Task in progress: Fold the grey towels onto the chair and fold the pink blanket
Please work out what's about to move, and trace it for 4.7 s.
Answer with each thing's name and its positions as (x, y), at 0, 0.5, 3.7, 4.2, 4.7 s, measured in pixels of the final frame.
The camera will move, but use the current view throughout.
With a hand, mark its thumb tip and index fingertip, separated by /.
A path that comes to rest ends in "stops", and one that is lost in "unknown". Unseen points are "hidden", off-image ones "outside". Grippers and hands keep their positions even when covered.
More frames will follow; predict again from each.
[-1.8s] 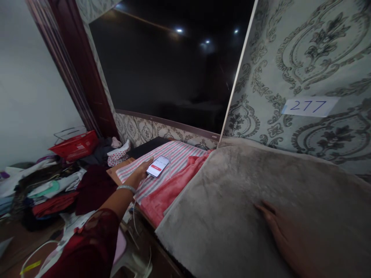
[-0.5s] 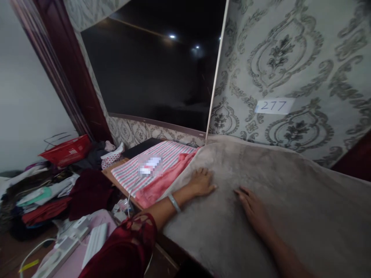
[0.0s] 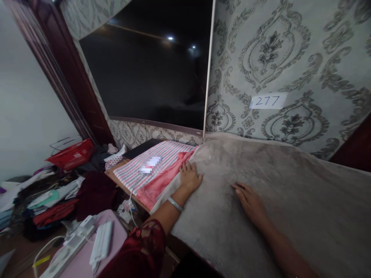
pink fleece blanket: (163, 181) (163, 181) (189, 152) (191, 149) (183, 156)
left hand: (203, 175)/(195, 164) (198, 157)/(194, 157) (195, 139)/(194, 142) (193, 138)/(191, 139) (188, 140)/(187, 143)
right hand: (236, 190)/(230, 187) (236, 190)/(230, 188) (234, 197)/(229, 188) (234, 199)/(229, 189) (233, 195)/(228, 187)

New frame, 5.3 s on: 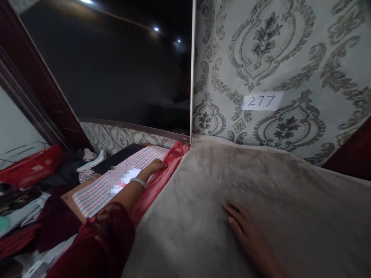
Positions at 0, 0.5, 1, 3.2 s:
pink fleece blanket: (162, 176) (154, 187) hidden hidden
left hand: (166, 162)/(163, 164) (159, 174)/(154, 177) unknown

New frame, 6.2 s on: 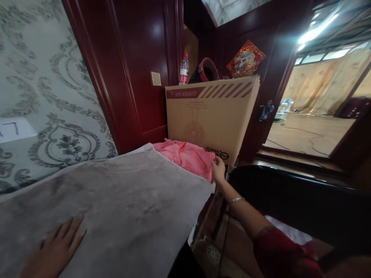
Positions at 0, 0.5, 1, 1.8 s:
pink fleece blanket: (188, 158) (191, 158) (170, 176) (171, 181)
right hand: (207, 160)/(207, 156) (212, 148)/(210, 151) (185, 166)/(183, 166) (215, 160)/(214, 160)

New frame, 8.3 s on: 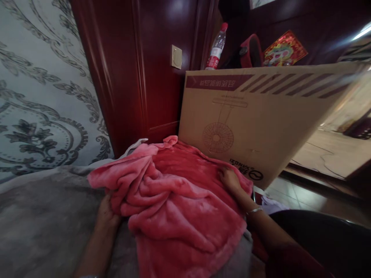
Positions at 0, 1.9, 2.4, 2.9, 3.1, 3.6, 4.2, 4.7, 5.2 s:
pink fleece blanket: (174, 201) (175, 194) (203, 174) (198, 170) (190, 162) (203, 169) (205, 168) (208, 177) (208, 177)
left hand: (119, 187)/(117, 175) (111, 177)/(118, 166) (135, 178)/(143, 172) (140, 182)/(144, 179) (141, 183)/(145, 179) (142, 184)/(146, 180) (143, 183)/(146, 180) (142, 183)/(146, 179) (151, 188)/(153, 184)

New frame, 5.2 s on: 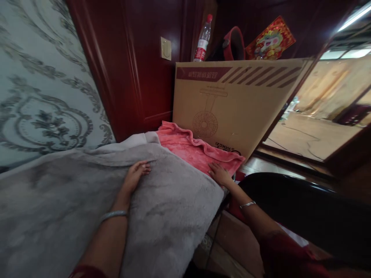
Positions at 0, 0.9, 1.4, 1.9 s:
left hand: (147, 165)/(149, 163) outside unknown

